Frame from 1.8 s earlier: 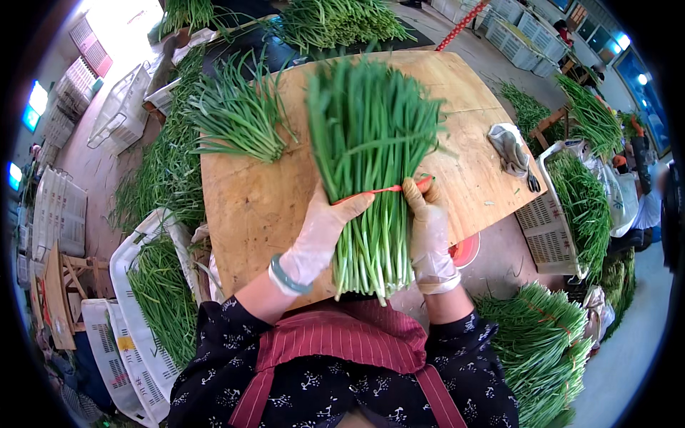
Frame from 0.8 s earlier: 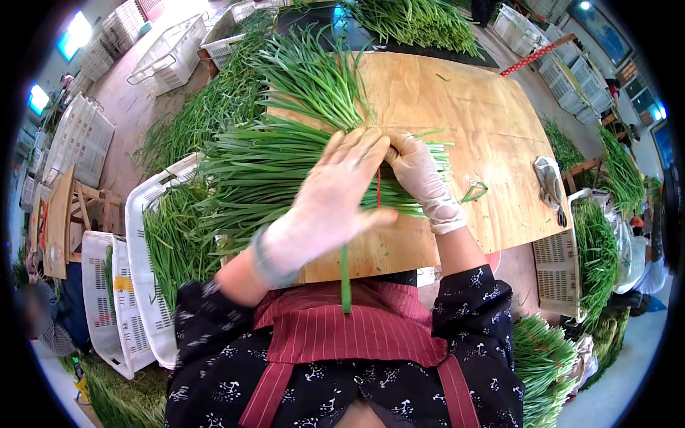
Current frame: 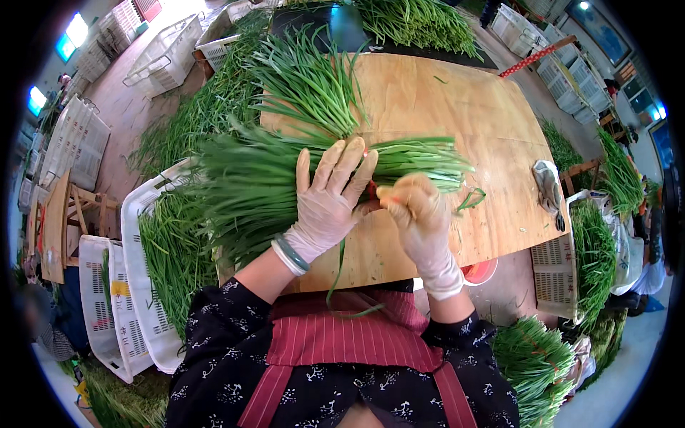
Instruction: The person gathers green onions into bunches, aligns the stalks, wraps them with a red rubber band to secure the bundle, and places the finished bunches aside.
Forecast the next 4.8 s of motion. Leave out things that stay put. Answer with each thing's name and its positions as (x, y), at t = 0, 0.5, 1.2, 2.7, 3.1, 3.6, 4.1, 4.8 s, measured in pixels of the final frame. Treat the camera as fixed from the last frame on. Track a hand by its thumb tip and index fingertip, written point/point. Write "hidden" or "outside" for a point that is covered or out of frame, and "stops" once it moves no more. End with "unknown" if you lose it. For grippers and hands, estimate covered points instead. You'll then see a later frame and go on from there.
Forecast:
tied bunch of green onions: (310, 182) (313, 186) (326, 194) (299, 208) (289, 209) (286, 212) (287, 215) (292, 214)
red rubber band: (371, 184) (375, 179) (370, 190) (381, 196) (381, 186) (382, 175) (382, 183) (382, 194)
left hand: (369, 198)/(369, 151) (363, 212)/(359, 153) (359, 225)/(357, 169) (363, 234)/(369, 188) (368, 236)/(367, 207) (368, 229)/(371, 201) (363, 226)/(364, 200) (370, 233)/(370, 182)
right hand: (378, 200)/(386, 197) (371, 196)/(385, 158) (431, 192)/(433, 181) (356, 85)/(334, 73) (303, 184)/(300, 176) (295, 205)/(283, 186) (311, 197)/(315, 186) (333, 115)/(326, 96)

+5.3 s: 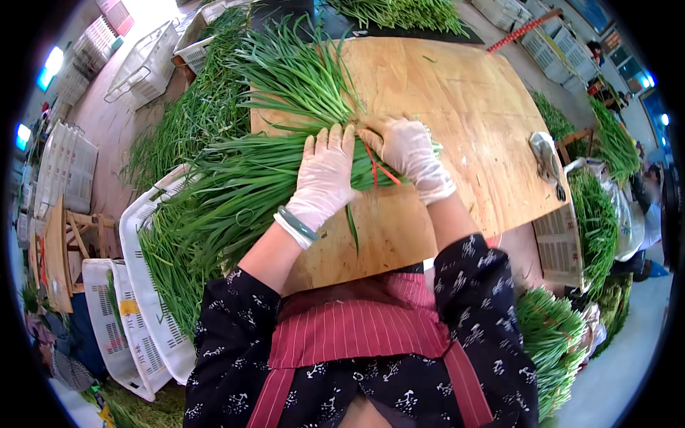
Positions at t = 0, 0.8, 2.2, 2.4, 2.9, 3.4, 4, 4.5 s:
tied bunch of green onions: (294, 180) (294, 172) (294, 194) (295, 203) (306, 173) (312, 161) (340, 173) (341, 182)
red rubber band: (374, 169) (361, 190) (376, 171) (373, 170) (367, 169) (368, 159) (363, 166) (359, 172)
left hand: (357, 192)/(347, 126) (300, 200)/(327, 184) (137, 217)/(148, 195) (133, 231)/(103, 210) (354, 196)/(362, 127) (355, 188)/(367, 116) (365, 161)/(384, 133) (343, 173)/(352, 145)
right hand: (362, 136)/(366, 114) (306, 200)/(305, 134) (267, 202)/(255, 180) (257, 195)/(236, 143) (418, 207)/(408, 184) (366, 186)/(370, 185) (375, 185)/(367, 178) (343, 204)/(347, 183)

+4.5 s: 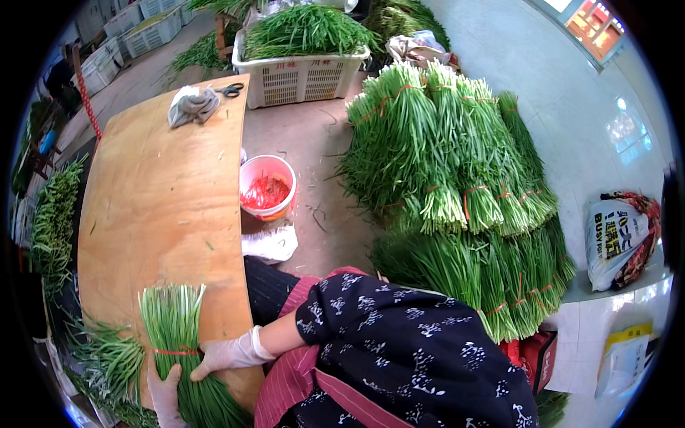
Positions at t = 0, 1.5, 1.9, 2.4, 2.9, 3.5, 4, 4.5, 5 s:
tied bunch of green onions: (184, 369) (542, 131) hidden hidden hidden hidden hidden hidden hidden
red rubber band: (175, 352) (532, 93) hidden hidden hidden hidden hidden hidden hidden
red rubber band: hidden hidden hidden hidden (281, 200) (255, 123) (191, 278) (212, 294) (212, 294)
left hand: (176, 368)/(156, 346) (80, 222)/(72, 211) (131, 341)/(119, 327) (181, 396)/(169, 391) (182, 420)/(174, 417) outside outside outside (66, 353)/(67, 341)
right hand: (197, 381)/(186, 361) (538, 132)/(549, 117) (428, 128)/(428, 126) (276, 205)/(277, 203) (274, 198)/(276, 196) (231, 134)/(228, 125) (214, 357)/(198, 349) (143, 318)/(139, 305) (50, 154)/(59, 123)

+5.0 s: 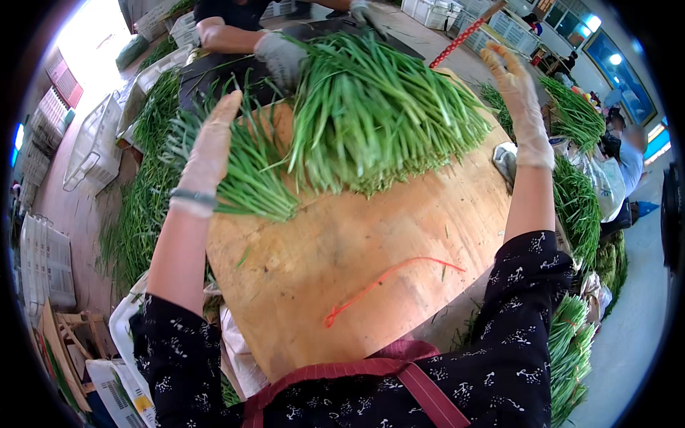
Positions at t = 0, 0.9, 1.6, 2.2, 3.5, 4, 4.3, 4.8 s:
large pile of green onions: (380, 112) (420, 113) (405, 113) (405, 105) (416, 115) (407, 110) stops
left hand: (240, 98)/(249, 95) (406, 105)/(361, 116) (360, 109)/(344, 128) (345, 124)/(351, 140) (376, 134)/(376, 109) (375, 131)/(386, 112) (359, 126)/(377, 99) (402, 147)/(388, 152)
right hand: (491, 58)/(499, 50) (498, 124)/(500, 125) (448, 88)/(465, 80) (415, 117)/(425, 115) (400, 153)/(400, 122) (403, 139)/(397, 125) (391, 131)/(393, 127) (389, 112)/(394, 109)

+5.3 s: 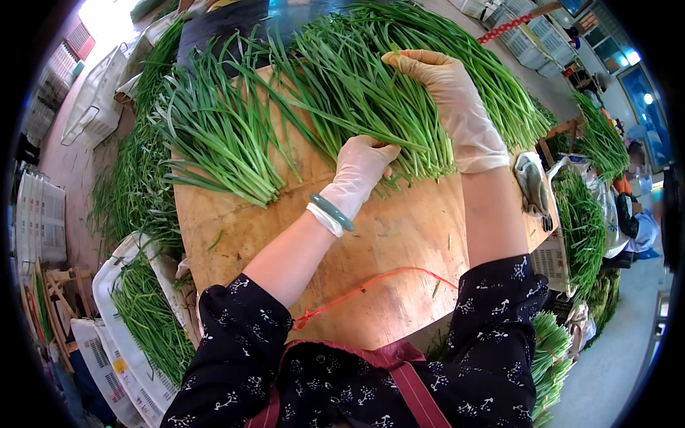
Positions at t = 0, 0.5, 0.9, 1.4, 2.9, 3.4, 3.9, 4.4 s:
loose bunch of green onions: (223, 134) (223, 134) (223, 134) (218, 125) (299, 115) (304, 109) (290, 120) (276, 131)
large pile of green onions: (412, 88) (373, 112) (342, 112) (414, 92) (445, 88) stops
left hand: (394, 149)/(392, 152) (346, 167)/(338, 153) (270, 172)/(244, 143) (275, 168)/(239, 122) (391, 128)/(389, 118) (373, 128)/(384, 118) (352, 136)/(347, 134) (350, 151)/(350, 138)
right hand: (394, 63)/(388, 63) (253, 103)/(239, 96) (243, 51)/(239, 44) (334, 120)/(334, 105) (400, 143)/(407, 148) (342, 168)/(364, 131) (382, 124)/(389, 120) (345, 113)/(334, 114)

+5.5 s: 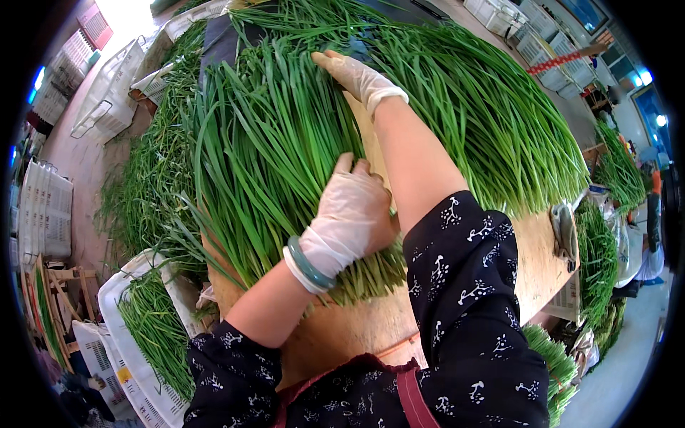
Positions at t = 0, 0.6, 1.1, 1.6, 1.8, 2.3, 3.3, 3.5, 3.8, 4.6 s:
loose bunch of green onions: (294, 171) (312, 169) (296, 181) (298, 187) (284, 186) (304, 183) (294, 247) (288, 254) (268, 179) (221, 101)
large pile of green onions: (487, 118) (492, 143) (503, 142) stops
left hand: (399, 212)/(380, 194) (394, 209)/(371, 201) (401, 203)/(386, 190) (203, 265)/(200, 244) (207, 238)/(204, 224) (300, 192)/(309, 190) (283, 267)/(304, 259) (282, 291)/(284, 254) (274, 301)/(228, 158) (185, 135)/(214, 107)
right hand: (328, 47)/(324, 59) (391, 10)/outside (446, 105)/(441, 101) (389, 144)/(396, 152) (327, 170)/(357, 156) (317, 184)/(329, 180) (298, 278)/(291, 269) (290, 313)/(287, 253) (280, 307)/(285, 142) (199, 164)/(223, 125)

